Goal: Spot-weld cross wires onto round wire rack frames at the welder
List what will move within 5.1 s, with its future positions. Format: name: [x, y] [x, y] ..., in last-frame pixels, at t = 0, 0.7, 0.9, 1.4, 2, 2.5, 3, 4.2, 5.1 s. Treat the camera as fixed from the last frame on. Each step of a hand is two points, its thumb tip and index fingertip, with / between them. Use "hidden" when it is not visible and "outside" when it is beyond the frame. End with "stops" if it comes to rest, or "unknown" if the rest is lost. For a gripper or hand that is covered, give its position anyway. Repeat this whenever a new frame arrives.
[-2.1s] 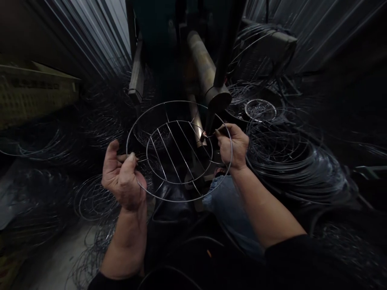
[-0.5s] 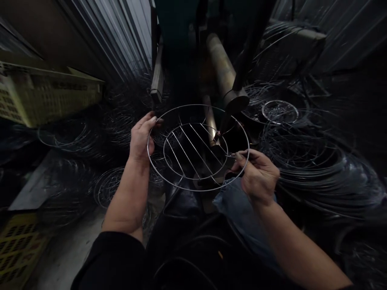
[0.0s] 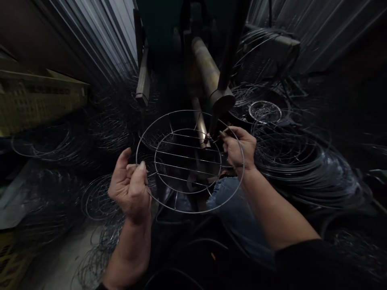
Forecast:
round wire rack: [189, 161] [188, 159] [193, 160] [196, 163] [196, 161] [221, 169] [200, 167] [186, 158] [188, 157]
left hand: [145, 163]/[130, 148] [146, 169]/[131, 157] [150, 173]/[135, 160] [158, 188]/[149, 175] [147, 177]/[135, 163] [170, 145]/[167, 135] [154, 161]/[148, 149] [141, 162]/[129, 147] [142, 167]/[134, 154]
right hand: [219, 132]/[223, 133] [211, 125]/[213, 125] [210, 124]/[214, 125] [231, 146]/[234, 138] [234, 186]/[239, 174] [259, 161]/[264, 160] [230, 139]/[234, 140] [214, 129]/[215, 129] [228, 153]/[232, 152]

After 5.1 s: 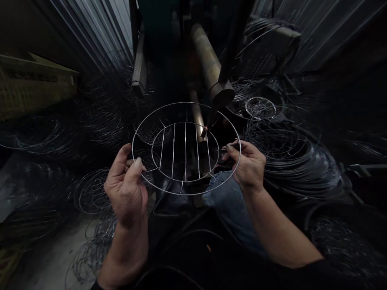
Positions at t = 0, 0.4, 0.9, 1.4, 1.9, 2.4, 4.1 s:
round wire rack: [186, 150] [186, 150] [192, 179] [89, 221] [86, 200] [97, 195] [97, 195]
left hand: [140, 158]/[130, 144] [141, 159]/[130, 146] [148, 195]/[138, 177] [77, 216]/[80, 208] [85, 209]/[85, 206] [104, 209]/[96, 209] [210, 179]/[195, 154]
right hand: [226, 145]/[230, 144] [227, 145]/[231, 144] [224, 180]/[230, 174] [185, 195]/[190, 184] [185, 192]/[188, 187] [195, 177]/[199, 176] outside

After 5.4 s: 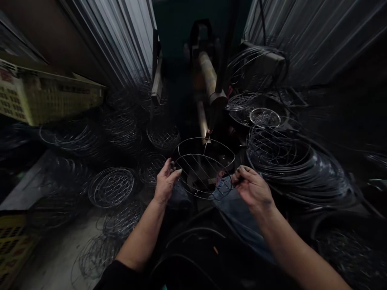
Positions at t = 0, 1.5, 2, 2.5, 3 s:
round wire rack: [206, 168] [198, 178] [202, 170] [200, 177] [211, 177]
left hand: [181, 169]/[172, 157] [174, 171]/[185, 165] [162, 164]/[174, 155] [163, 164]/[176, 158] [178, 135]/[193, 143]
right hand: [240, 168]/[241, 170] [231, 160]/[234, 155] [237, 181]/[241, 168] [243, 190]/[245, 179] [247, 149]/[238, 149]

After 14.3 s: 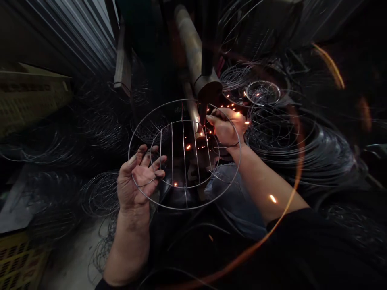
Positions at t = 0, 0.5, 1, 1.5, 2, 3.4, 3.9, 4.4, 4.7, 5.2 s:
round wire rack: [185, 154] [185, 157] [183, 153] [175, 147] [171, 143] [186, 157] [181, 157] [176, 155] stops
left hand: [137, 157]/[145, 147] [137, 160]/[145, 152] [137, 162]/[142, 152] [134, 163]/[136, 152] [131, 159]/[133, 150] [171, 158]/[182, 141] [181, 159]/[177, 146] [179, 157]/[172, 143] [180, 158]/[173, 144] [178, 156]/[169, 143]
right hand: [207, 116]/[212, 123] [227, 150]/[229, 142] [221, 136]/[226, 136] [214, 124]/[215, 124] [211, 119]/[210, 121] [223, 137]/[230, 135] [213, 126]/[217, 125] [208, 120]/[214, 120] [208, 120]/[212, 122] [204, 118]/[208, 118]

